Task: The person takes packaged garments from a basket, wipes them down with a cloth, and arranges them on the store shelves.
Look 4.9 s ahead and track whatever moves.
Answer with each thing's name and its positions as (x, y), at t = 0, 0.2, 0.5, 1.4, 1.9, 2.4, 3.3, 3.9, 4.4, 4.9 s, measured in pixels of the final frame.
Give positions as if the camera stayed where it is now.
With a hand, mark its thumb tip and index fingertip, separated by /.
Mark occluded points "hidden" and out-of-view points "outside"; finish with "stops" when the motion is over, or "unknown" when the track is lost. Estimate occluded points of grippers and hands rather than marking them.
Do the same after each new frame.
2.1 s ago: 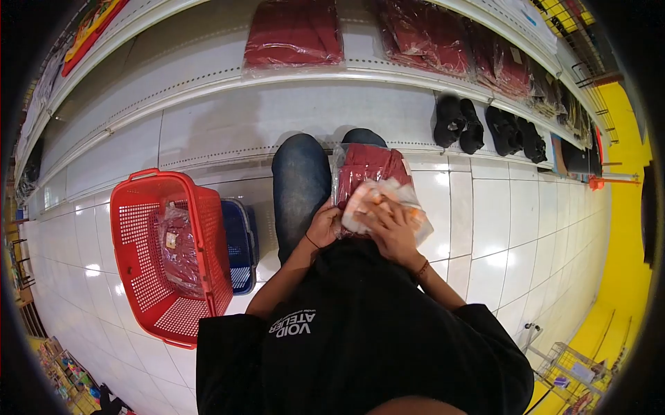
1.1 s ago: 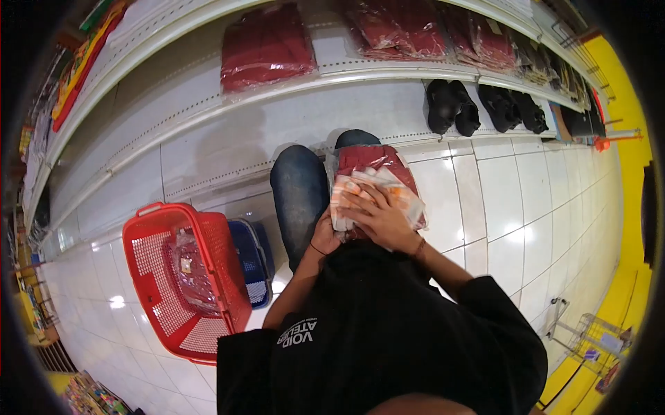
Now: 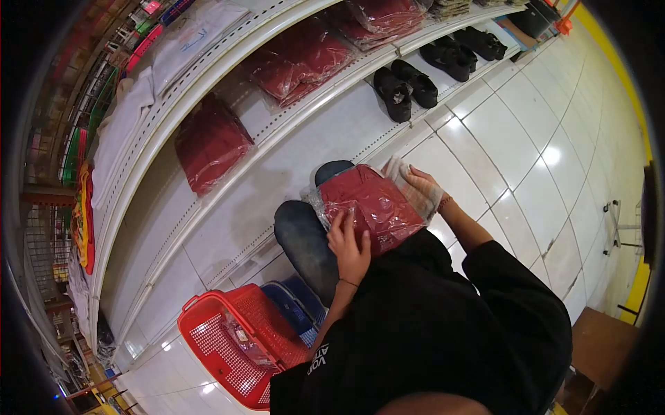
orange and white checked cloth: (412, 189) (415, 187) (400, 193) (426, 160) (359, 231) (335, 206) (331, 193) (399, 206) (344, 177) (354, 198)
maroon garment in clear plastic: (370, 209) (371, 205) (361, 216) (364, 213) (360, 206) (361, 211) (359, 215) (358, 210) (359, 215) (354, 209)
left hand: (366, 234)/(347, 212) (385, 230)/(363, 204) (368, 226)/(357, 208) (335, 209)/(310, 192) (311, 174)/(309, 172) (327, 226)/(333, 218) (359, 251)/(346, 227) stops
right hand: (409, 177)/(399, 179) (410, 178)/(403, 177) (409, 188)/(399, 184) (448, 146)/(437, 143) (374, 241)/(360, 222) (344, 211)/(328, 200) (346, 198)/(332, 184) (406, 220)/(398, 200) (351, 184)/(343, 170) (377, 217)/(361, 200)

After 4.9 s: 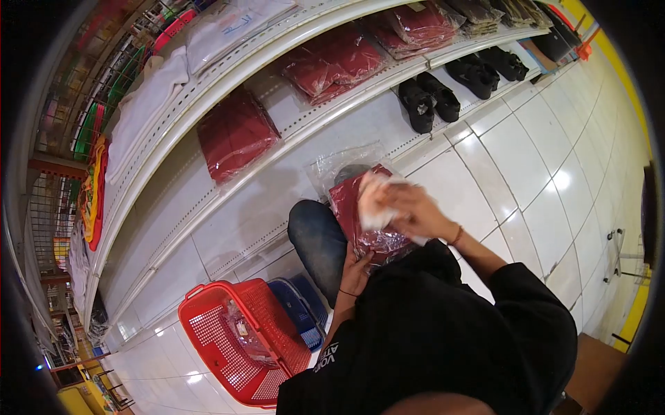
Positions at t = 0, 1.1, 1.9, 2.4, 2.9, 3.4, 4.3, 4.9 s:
orange and white checked cloth: (380, 201) (384, 123) stops
maroon garment in clear plastic: (372, 214) (379, 213) (377, 207) (381, 212) (384, 217) (379, 211) (309, 239) (248, 155)
left hand: (373, 256)/(361, 234) (334, 189)/(322, 184) (314, 178)/(314, 171) (327, 209)/(332, 201) (365, 223)/(358, 200) (372, 226)/(357, 204) unknown
right hand: (396, 223)/(382, 204) (383, 160)/(380, 166) (385, 148)/(382, 140) (405, 165)/(399, 162) (407, 189)/(406, 190) (394, 189)/(385, 175) (357, 224)/(341, 216) (257, 134)/(250, 120)

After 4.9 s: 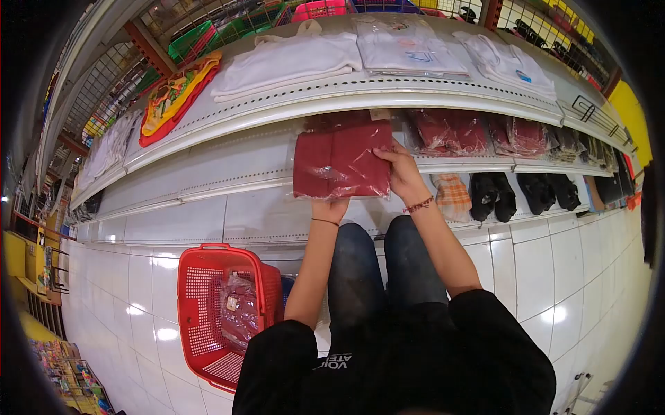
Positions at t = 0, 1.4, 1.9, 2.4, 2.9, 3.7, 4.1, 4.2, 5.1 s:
orange and white checked cloth: (452, 197) (452, 197) (452, 197) (452, 197) (452, 197) (452, 197) (448, 190) (454, 196) (422, 247)
maroon garment in clear plastic: (343, 160) (338, 128) stops
maroon garment in clear plastic: (238, 310) (238, 310) (248, 312) (238, 321) (271, 300) (410, 267) (409, 266) stops
left hand: (321, 180)/(330, 168) (232, 307)/(233, 300) (236, 329)/(244, 327) (221, 328)/(219, 324) (230, 329)/(227, 309) (391, 282)/(386, 266) (383, 285)/(381, 268) (383, 286)/(381, 268) (391, 300)/(382, 269)
right hand: (377, 151)/(374, 135) (428, 233)/(426, 226) (445, 247)/(444, 239) (449, 253)/(447, 245) (408, 241)/(378, 246) (451, 219)/(455, 215) (445, 202)/(450, 192) (453, 199)/(455, 191) (415, 249)/(417, 227)

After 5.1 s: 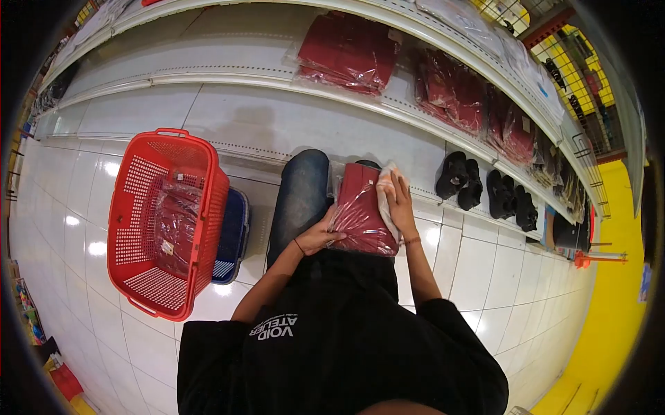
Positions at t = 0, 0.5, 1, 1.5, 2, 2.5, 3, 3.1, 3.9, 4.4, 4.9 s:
orange and white checked cloth: (388, 197) (374, 184) (377, 235) (380, 176) (367, 212) (401, 224) (416, 261) (420, 264) (450, 246) (371, 204) (437, 203)
maroon garment in clear plastic: (365, 209) (361, 209) (363, 208) (364, 208) (370, 208) (372, 209) (368, 214) (375, 215) (370, 226) stops
left hand: (345, 239)/(341, 205) (344, 239)/(342, 206) (344, 238)/(341, 203) (345, 238)/(340, 201) (339, 242)/(339, 206) (348, 238)/(340, 200) (388, 190)/(385, 171) (396, 194)/(391, 182) (343, 173)/(359, 175) (340, 202)/(344, 201) (347, 200)/(353, 203)
right hand: (381, 195)/(389, 175) (362, 192)/(362, 171) (367, 244)/(365, 223) (372, 178)/(371, 161) (353, 229)/(348, 206) (399, 218)/(402, 204) (433, 252)/(423, 243) (439, 253)/(422, 242) (467, 244)/(463, 227) (357, 220)/(355, 199) (436, 207)/(441, 194)

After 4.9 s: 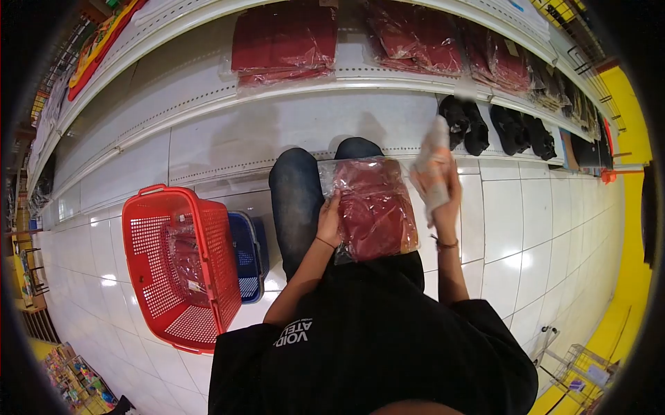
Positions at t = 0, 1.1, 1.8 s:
orange and white checked cloth: (433, 168) (397, 210) (362, 179)
left hand: (338, 191)/(347, 191) (357, 220)/(350, 203) (348, 196)/(347, 192)
right hand: (433, 174)/(437, 156) (391, 231)/(390, 209) (359, 198)/(350, 182)

